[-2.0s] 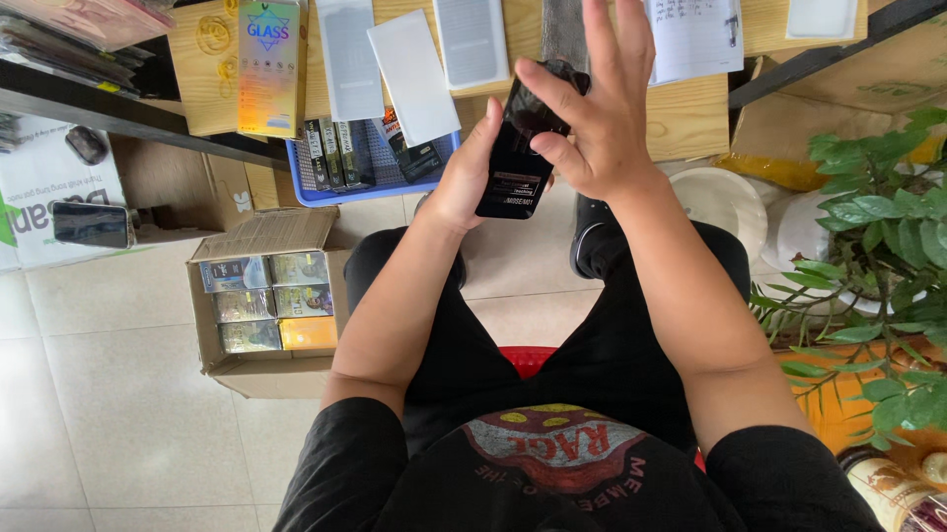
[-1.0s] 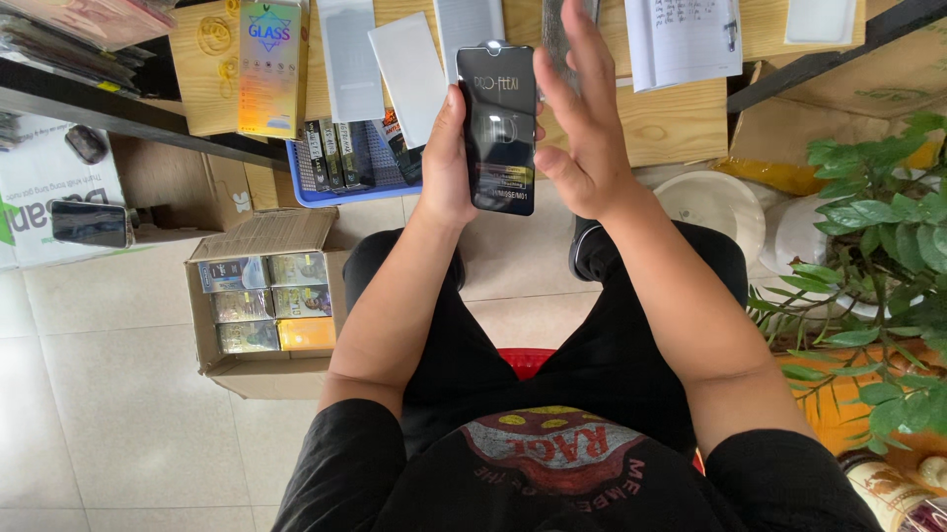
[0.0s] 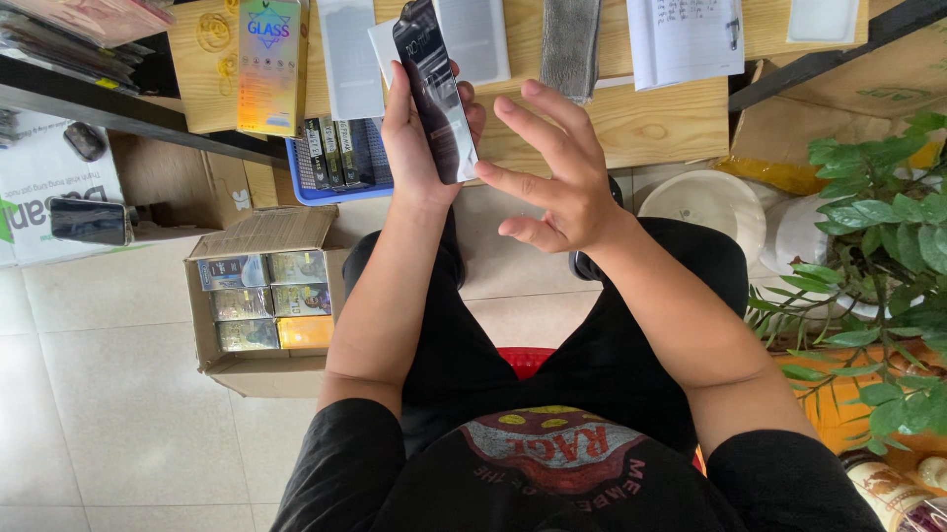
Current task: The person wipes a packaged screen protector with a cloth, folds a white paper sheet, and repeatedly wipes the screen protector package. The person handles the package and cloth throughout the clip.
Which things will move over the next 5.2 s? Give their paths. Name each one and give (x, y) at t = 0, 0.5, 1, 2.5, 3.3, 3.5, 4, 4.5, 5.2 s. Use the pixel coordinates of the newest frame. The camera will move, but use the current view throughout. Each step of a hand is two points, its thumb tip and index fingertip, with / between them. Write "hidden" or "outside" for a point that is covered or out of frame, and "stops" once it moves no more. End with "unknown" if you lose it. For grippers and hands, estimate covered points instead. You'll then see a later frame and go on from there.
black glossy screen protector: (436, 93) (427, 87) (454, 95) (466, 99) (543, 170) (530, 146) (511, 146) (489, 128) (518, 153)
left hand: (394, 66)/(444, 66) (370, 65)/(426, 24) (388, 73)/(415, 28) (413, 70)/(423, 21) (551, 144)/(556, 76) (520, 115)/(527, 49) (468, 94)/(526, 50) (443, 73)/(495, 35) (490, 97)/(552, 73)
right hand: (513, 234)/(474, 168) (516, 192)/(491, 135) (517, 205)/(491, 143) (505, 229)/(472, 173) (564, 146)/(530, 89) (554, 164)/(528, 86) (522, 180)/(481, 119) (518, 185)/(501, 104) (542, 146)/(514, 74)

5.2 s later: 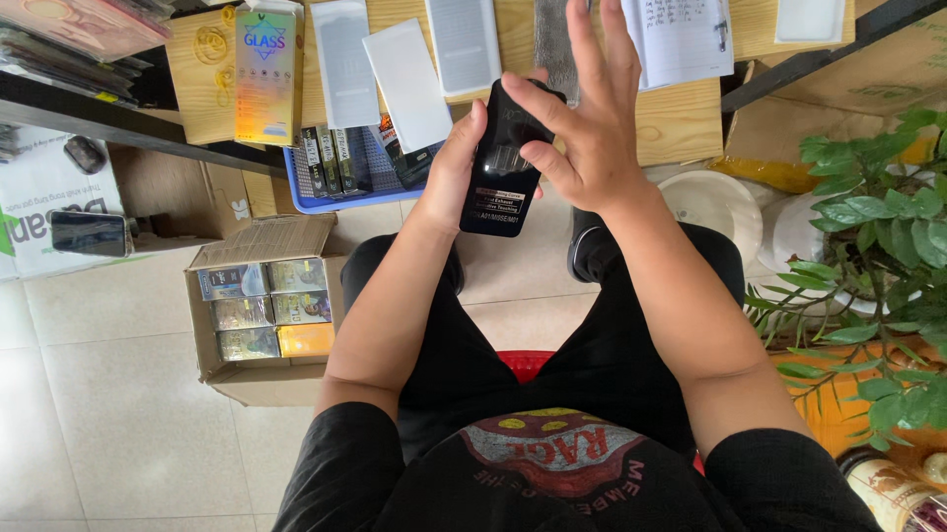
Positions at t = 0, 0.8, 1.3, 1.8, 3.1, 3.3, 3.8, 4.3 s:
black glossy screen protector: (509, 157) (507, 150) (520, 141) (575, 127) stops
left hand: (479, 103)/(540, 78) (483, 110)/(532, 87) (552, 141)/(512, 77) (530, 120)/(528, 106) stops
right hand: (532, 150)/(502, 80) (544, 112)/(538, 36) (543, 99)/(526, 51) (638, 41)/(556, 18) (635, 50)/(555, 34) stops

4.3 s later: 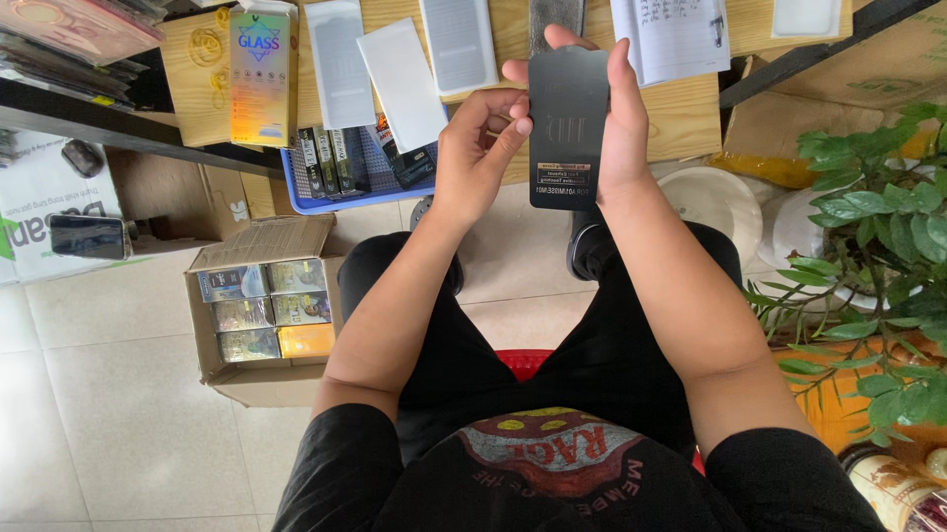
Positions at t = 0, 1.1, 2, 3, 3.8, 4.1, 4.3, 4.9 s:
black glossy screen protector: (567, 129) (551, 131) (490, 116) (507, 134) (521, 84) (515, 97) stops
left hand: (526, 120)/(525, 107) (523, 116)/(523, 91) (457, 96)/(500, 69) (476, 103)/(535, 107) (484, 107)/(480, 107) (497, 102)/(503, 94) (490, 98)/(496, 86) (488, 106)/(489, 86)
right hand: (624, 43)/(547, 37) (591, 60)/(540, 38) (570, 65)/(553, 30) (529, 124)/(508, 57) (551, 79)/(559, 63) (529, 93)/(534, 74) (529, 89)/(537, 74) (530, 94)/(542, 88)

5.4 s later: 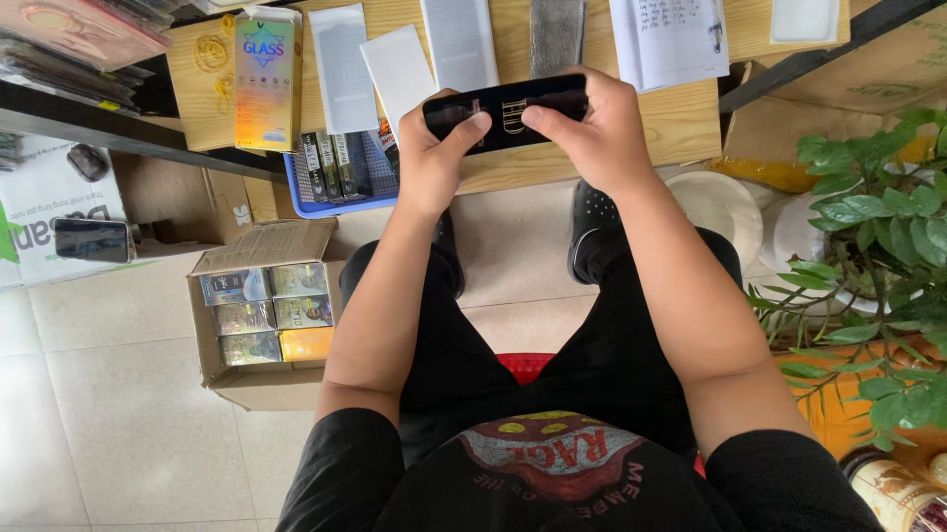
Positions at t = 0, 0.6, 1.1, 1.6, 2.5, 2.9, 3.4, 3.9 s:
black glossy screen protector: (507, 115) (505, 101) (512, 92) (513, 88) (518, 78) (511, 59) (535, 66) (501, 95)
left hand: (485, 115)/(464, 135) (442, 115)/(440, 40) (481, 104)/(479, 102) (477, 98)/(476, 89) (465, 100)/(469, 71) (474, 99)/(477, 68) (528, 139)/(546, 101) (471, 94)/(483, 120)
right hand: (525, 112)/(537, 99) (553, 86)/(534, 73) (542, 90)/(548, 87) (542, 87)/(547, 82) (554, 82)/(557, 112) (579, 51)/(570, 35) (567, 74)/(556, 56) (536, 102)/(534, 95)

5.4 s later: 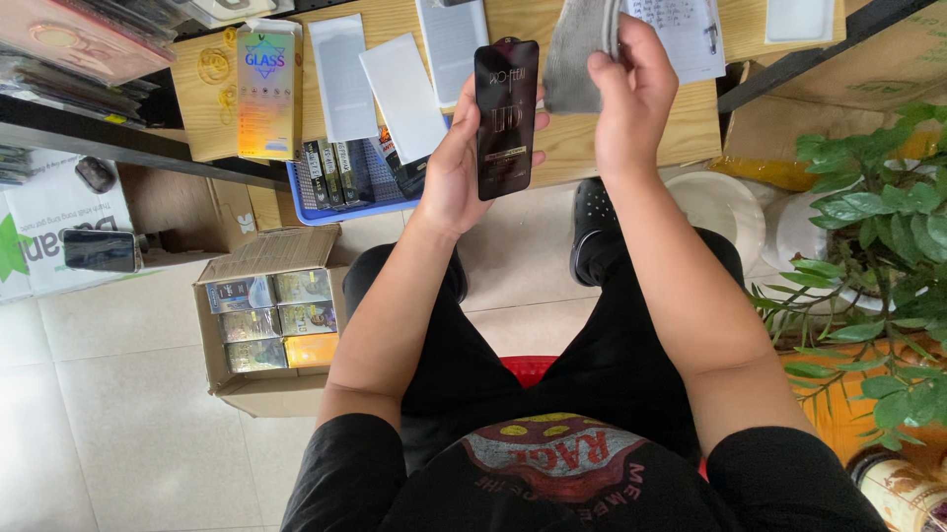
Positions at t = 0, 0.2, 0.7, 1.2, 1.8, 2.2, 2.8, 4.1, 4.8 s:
black glossy screen protector: (505, 120) (511, 137) (487, 129) (425, 95) (507, 121) (496, 128) (500, 129) (466, 122) (511, 146)
gray cleaning cloth: (579, 56) (507, 66) (489, 97) (446, 168) (543, 113) (529, 118) (544, 114) (473, 184) (523, 89)
left hand: (476, 108)/(501, 66) (496, 116)/(520, 91) (447, 124)/(480, 92) (381, 96)/(434, 53) (485, 124)/(497, 68) (478, 133)/(484, 77) (472, 132)/(483, 78) (427, 112)/(493, 89) (496, 110)/(516, 73)
right hand: (597, 60)/(599, 21) (521, 108)/(512, 65) (487, 134)/(465, 107) (452, 190)/(436, 183) (536, 82)/(550, 83) (527, 98)/(536, 98) (546, 80)/(558, 85) (473, 165)/(467, 166) (501, 94)/(518, 70)

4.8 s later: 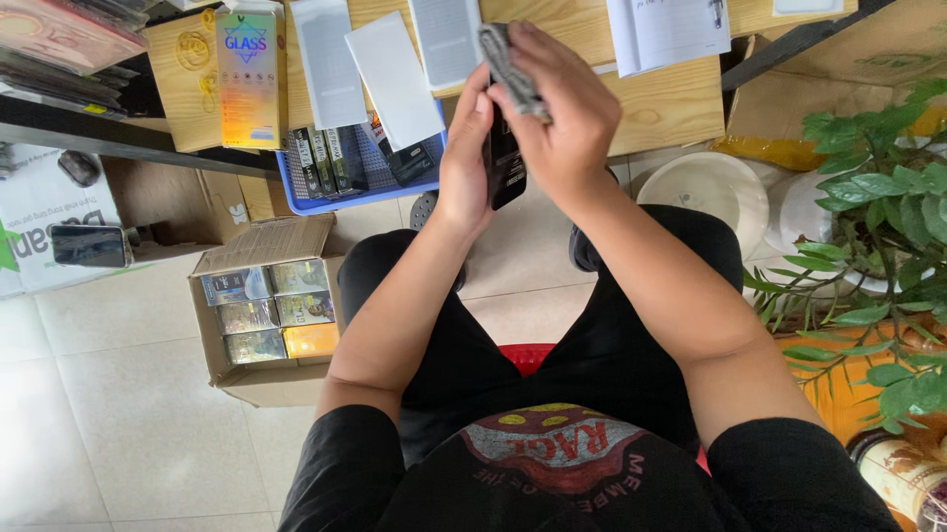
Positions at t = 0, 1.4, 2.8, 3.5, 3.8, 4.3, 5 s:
black glossy screen protector: (503, 133) (492, 130) (470, 115) (386, 74) (370, 73) (473, 113) (444, 97)
gray cleaning cloth: (513, 72) (487, 62) (477, 94) (439, 159) (431, 186) (502, 59) (454, 94)
left hand: (485, 95)/(507, 55) (466, 97)/(493, 54) (447, 98)/(458, 63) (338, 72)/(386, 26) (321, 66)/(360, 15) (440, 87)/(471, 44) (406, 88)/(430, 60)
right hand: (491, 78)/(508, 52) (498, 96)/(485, 48) (470, 135)/(448, 96) (438, 201)/(411, 189) (443, 205)/(419, 192) (524, 89)/(513, 43) (473, 128)/(449, 92)

